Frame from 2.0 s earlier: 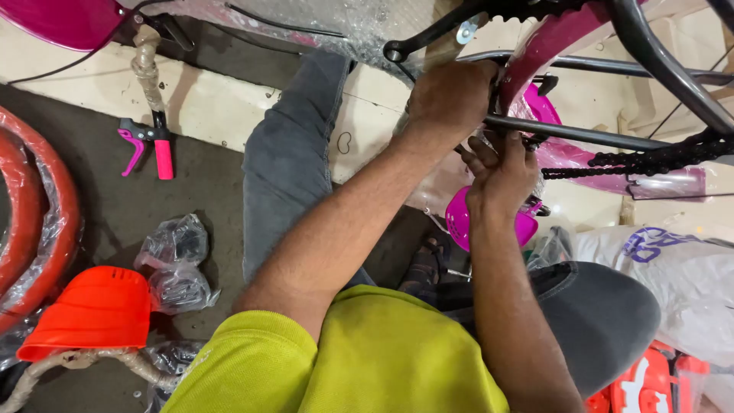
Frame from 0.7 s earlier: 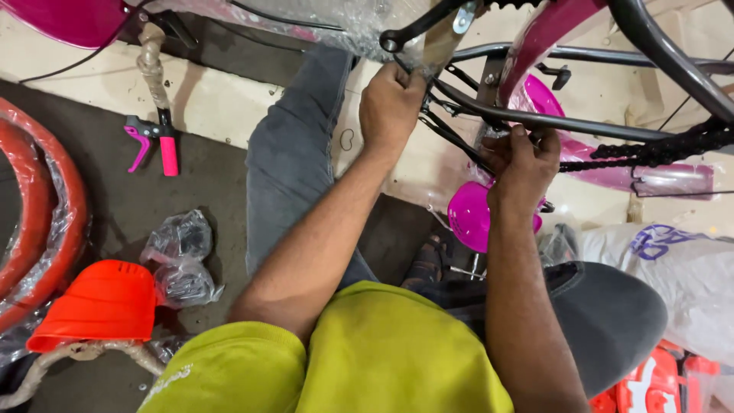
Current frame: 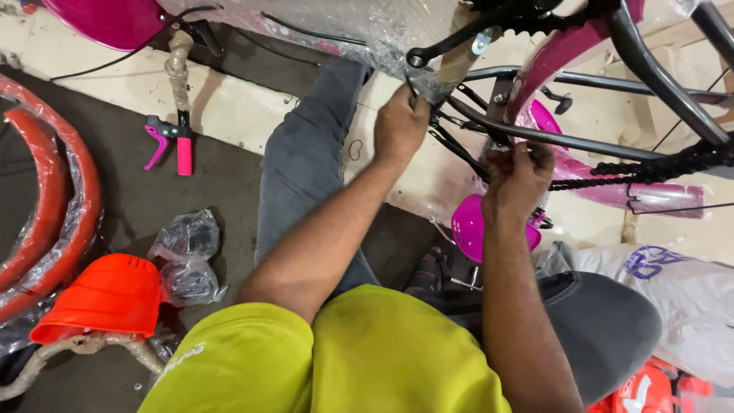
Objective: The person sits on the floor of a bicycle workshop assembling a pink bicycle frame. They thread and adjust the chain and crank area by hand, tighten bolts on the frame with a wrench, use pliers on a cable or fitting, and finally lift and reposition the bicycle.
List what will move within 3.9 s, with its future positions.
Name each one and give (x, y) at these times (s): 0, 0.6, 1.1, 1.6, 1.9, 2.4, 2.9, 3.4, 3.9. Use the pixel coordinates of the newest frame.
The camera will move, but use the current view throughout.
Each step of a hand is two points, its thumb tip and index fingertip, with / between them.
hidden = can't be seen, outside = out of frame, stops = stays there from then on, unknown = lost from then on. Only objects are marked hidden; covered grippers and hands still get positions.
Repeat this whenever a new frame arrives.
small silver nut: hidden hidden hidden (417, 177) (432, 193) (449, 194) hidden hidden hidden
left hand: (426, 98)/(422, 99) (440, 109)/(429, 126) (428, 174)/(432, 167) (424, 180)/(426, 165) (434, 193)/(442, 184) (446, 201)/(451, 189) (495, 101)/(493, 102) (485, 98)/(496, 96) (491, 100)/(492, 97)

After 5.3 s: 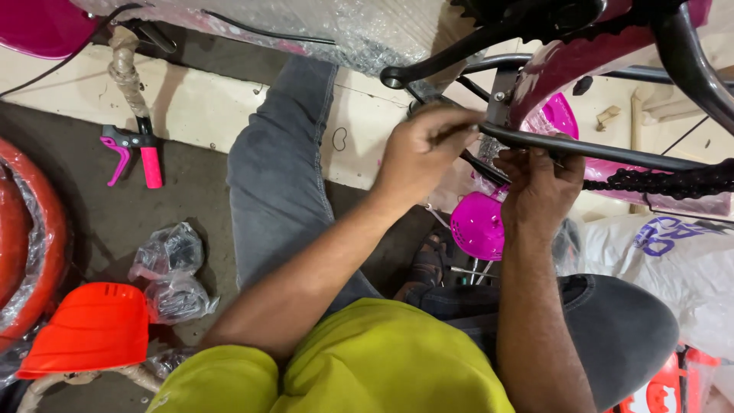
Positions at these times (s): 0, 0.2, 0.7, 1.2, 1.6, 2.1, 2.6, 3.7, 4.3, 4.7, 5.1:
left hand: (472, 136)/(480, 117) (497, 109)/(498, 88) (509, 89)/(513, 91) (497, 92)/(495, 90) (501, 95)/(502, 84) (490, 90)/(490, 89) (486, 94)/(486, 88) (497, 92)/(488, 93) (497, 97)/(500, 86) (492, 93)/(498, 87) (500, 95)/(493, 88)

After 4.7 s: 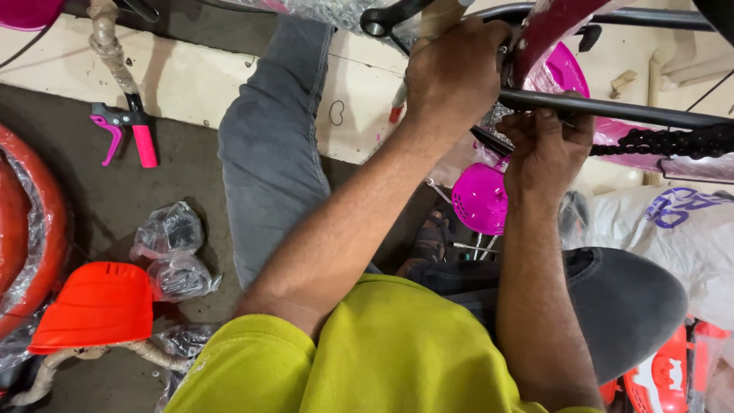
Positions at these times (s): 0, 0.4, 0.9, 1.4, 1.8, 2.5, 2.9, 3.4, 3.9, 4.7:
left hand: (494, 47)/(500, 39) (502, 48)/(495, 41) (497, 49)/(501, 42) (502, 50)/(491, 50) (500, 51)/(496, 40) (499, 54)/(488, 50) (501, 54)/(491, 34) (484, 60)/(503, 39) (489, 60)/(488, 46) (486, 63)/(506, 37)

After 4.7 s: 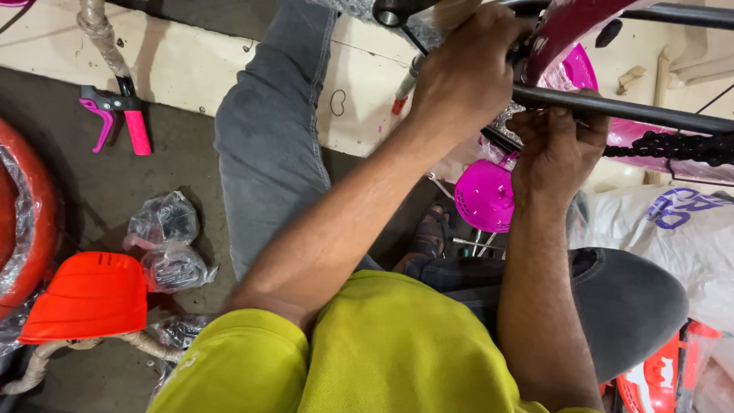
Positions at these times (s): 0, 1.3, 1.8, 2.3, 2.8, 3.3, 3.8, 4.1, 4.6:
left hand: (502, 56)/(524, 28) (472, 65)/(480, 60) (447, 57)/(473, 60) (451, 64)/(466, 62) (454, 65)/(479, 62) (454, 63)/(474, 60) (452, 62)/(469, 62) (459, 65)/(466, 73) (458, 63)/(474, 68)
right hand: (563, 103)/(574, 95) (528, 144)/(558, 111) (544, 129)/(571, 117) (527, 109)/(536, 89) (524, 107)/(529, 93) (528, 108)/(533, 99) (528, 109)/(528, 101) (527, 110)/(527, 104) (538, 114)/(545, 97)

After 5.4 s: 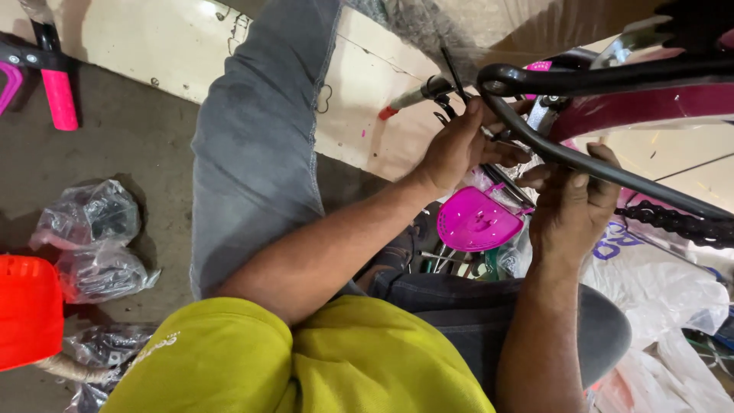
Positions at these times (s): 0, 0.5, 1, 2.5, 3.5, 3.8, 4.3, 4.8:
left hand: (473, 105)/(525, 107) (484, 128)/(472, 118) (507, 122)/(493, 101) (551, 164)/(546, 69) (552, 164)/(539, 70) (554, 169)/(541, 68) (551, 162)/(539, 70) (552, 159)/(547, 72)
right hand: (581, 174)/(591, 145) (588, 168)/(583, 159) (589, 175)/(592, 159) (590, 171)/(584, 158) (586, 172)/(582, 164) (589, 171)/(586, 157) stops

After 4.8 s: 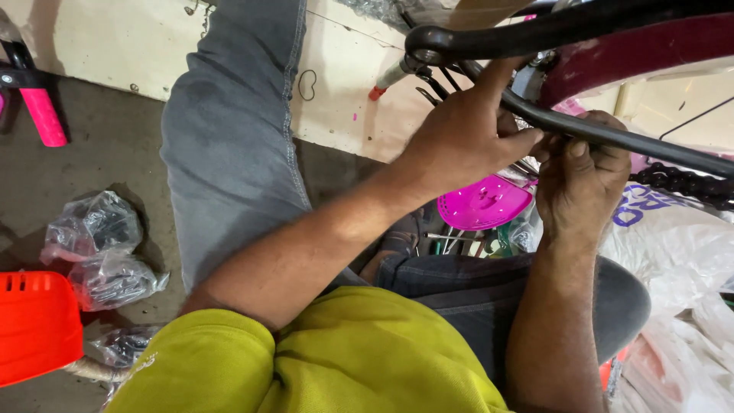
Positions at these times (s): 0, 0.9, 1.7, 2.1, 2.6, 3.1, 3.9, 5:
left hand: (539, 134)/(526, 35) (499, 140)/(478, 112) (506, 82)/(513, 73) (511, 83)/(510, 81) (529, 137)/(507, 44) (532, 133)/(519, 64) (530, 133)/(518, 59) (540, 137)/(517, 74)

